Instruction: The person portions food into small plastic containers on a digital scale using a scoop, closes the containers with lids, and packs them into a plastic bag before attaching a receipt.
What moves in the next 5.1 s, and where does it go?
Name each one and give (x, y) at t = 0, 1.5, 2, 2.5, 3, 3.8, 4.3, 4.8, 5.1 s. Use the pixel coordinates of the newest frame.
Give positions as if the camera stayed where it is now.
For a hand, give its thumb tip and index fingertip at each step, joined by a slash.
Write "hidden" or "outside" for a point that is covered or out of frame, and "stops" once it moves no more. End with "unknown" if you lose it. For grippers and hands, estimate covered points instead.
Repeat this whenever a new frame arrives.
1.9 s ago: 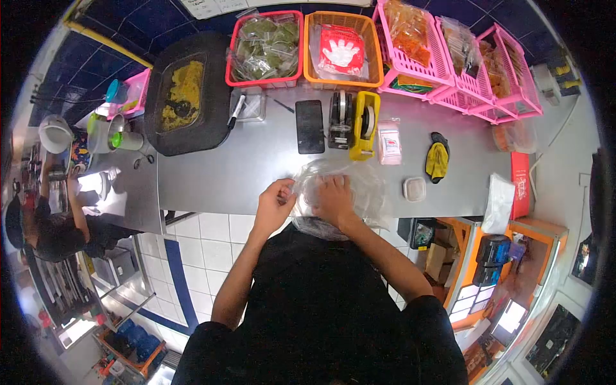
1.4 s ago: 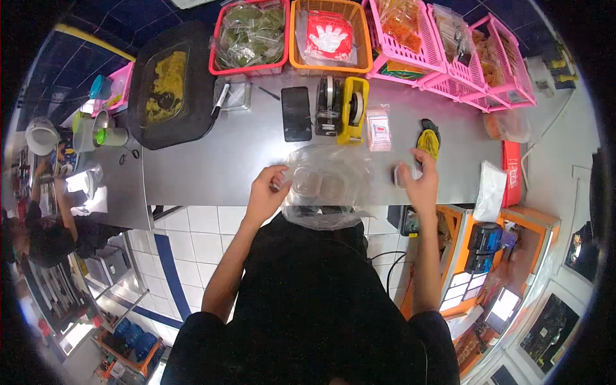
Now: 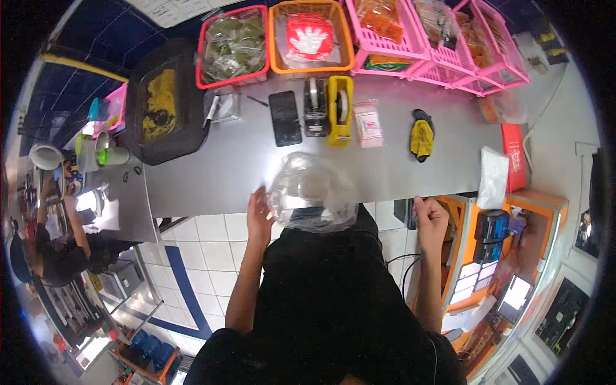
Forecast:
white paper receipt: hidden (466, 182) (258, 313) (231, 299) (235, 270) (193, 277) (195, 284) (226, 291) (241, 302)
piece of clear tape: hidden hidden hidden hidden hidden hidden hidden (236, 296) (224, 293)
left hand: (254, 196)/(261, 190) (442, 218)/(433, 197) (256, 313)/(247, 303) (226, 298)/(223, 288) (234, 273)/(226, 260) (190, 283)/(194, 271) (193, 293)/(199, 282) (224, 292)/(219, 276) (243, 296)/(239, 281)
right hand: (411, 202)/(414, 216) (465, 193)/(462, 188) (342, 138)/(343, 133) (343, 142)/(342, 143) (342, 133)/(347, 127) (313, 187)/(316, 174) (224, 287)/(225, 269) (237, 288)/(236, 281) (244, 295)/(218, 290)

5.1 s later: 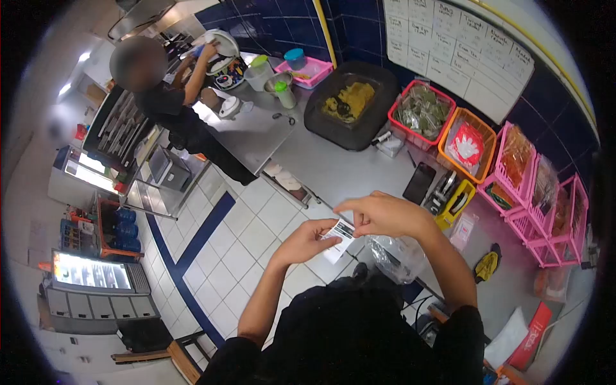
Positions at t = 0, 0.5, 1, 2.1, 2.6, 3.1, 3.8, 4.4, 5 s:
clear plastic bag: (397, 254) (397, 254) (397, 254) (397, 254) (403, 244) stops
white paper receipt: (338, 240) (350, 223) (406, 252) (409, 235) stops
left hand: (339, 241)/(346, 229) (353, 229)/(357, 224) (399, 237)/(402, 236) (397, 222)/(397, 220) (397, 226)/(398, 226) (394, 228)/(396, 225) (403, 228)/(402, 228) stops
right hand: (357, 232)/(342, 214) (361, 238)/(368, 208) (410, 261)/(408, 261) (420, 246)/(420, 246) (418, 245)/(416, 245) stops

